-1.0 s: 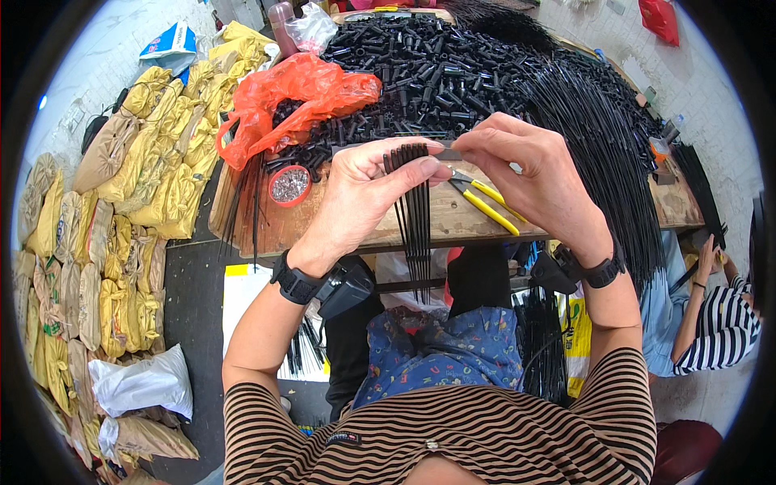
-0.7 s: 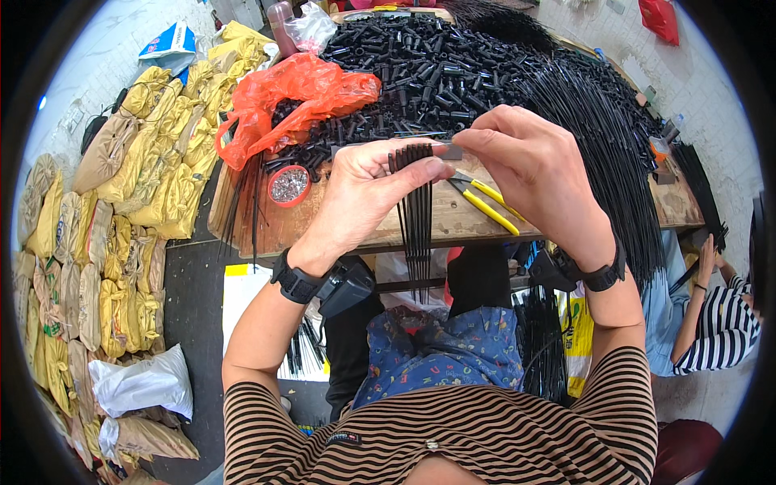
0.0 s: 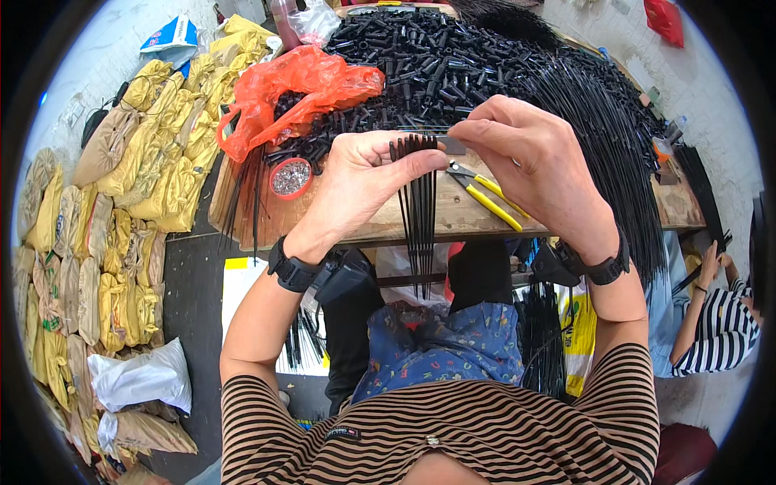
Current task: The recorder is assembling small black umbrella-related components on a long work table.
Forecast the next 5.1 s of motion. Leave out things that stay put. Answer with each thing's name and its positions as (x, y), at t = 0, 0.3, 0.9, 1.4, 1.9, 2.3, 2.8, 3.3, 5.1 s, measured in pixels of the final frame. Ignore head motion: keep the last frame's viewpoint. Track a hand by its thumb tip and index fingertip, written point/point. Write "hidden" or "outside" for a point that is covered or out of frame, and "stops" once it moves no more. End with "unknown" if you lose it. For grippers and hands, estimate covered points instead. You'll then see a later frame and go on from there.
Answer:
bundle of black umbrella ribs: (418, 212) (420, 212) (418, 214) (416, 212) (417, 214) (416, 215) (417, 214) (417, 213) (379, 182)
left hand: (433, 161)/(439, 155) (435, 160)/(442, 156) (438, 160)/(442, 154) (420, 162)/(419, 154) (414, 170)/(407, 169) (418, 181)/(412, 179) (419, 167)/(419, 162) (425, 159)/(435, 148) (412, 223)/(424, 225)
right hand: (485, 147)/(467, 133) (489, 148)/(467, 132) (478, 144)/(464, 129) (470, 135)/(463, 122) (469, 137)/(461, 125) unknown

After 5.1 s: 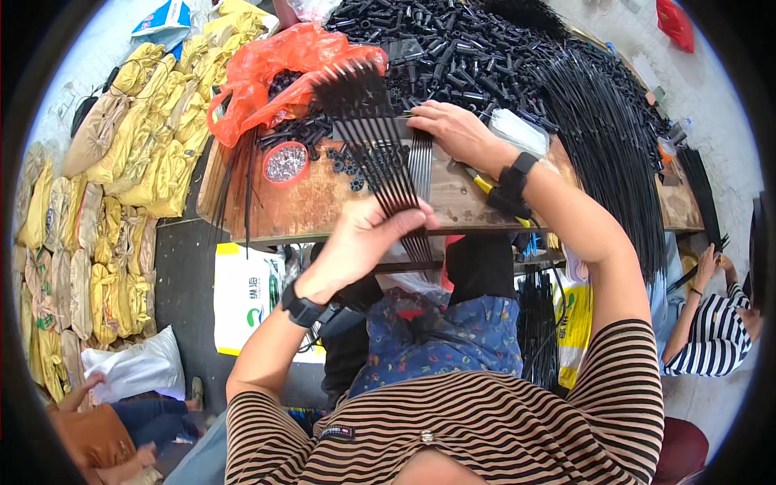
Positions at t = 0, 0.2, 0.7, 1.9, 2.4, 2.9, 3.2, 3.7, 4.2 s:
bundle of black umbrella ribs: (383, 170) (326, 148) (354, 161) (462, 239) (446, 244) (494, 221) (431, 228) (432, 218) (427, 222)
thin metal wire: hidden hidden hidden (521, 219) hidden hidden hidden hidden (409, 185)
left hand: (417, 214)/(430, 217) (291, 86)/(333, 92) (272, 69)/(287, 70) (440, 254)/(422, 273) (431, 213)/(439, 223) (364, 164)/(386, 173) (386, 148)/(407, 157) (384, 152)/(418, 159) (380, 166)/(408, 158)
right hand: (433, 134)/(413, 120) (428, 135)/(419, 122) (435, 261)/(438, 272) (485, 253)/(457, 249) (519, 206)/(494, 207) (584, 139)/(559, 136) (419, 215)/(416, 220) (420, 206)/(409, 227) (412, 213)/(403, 230)

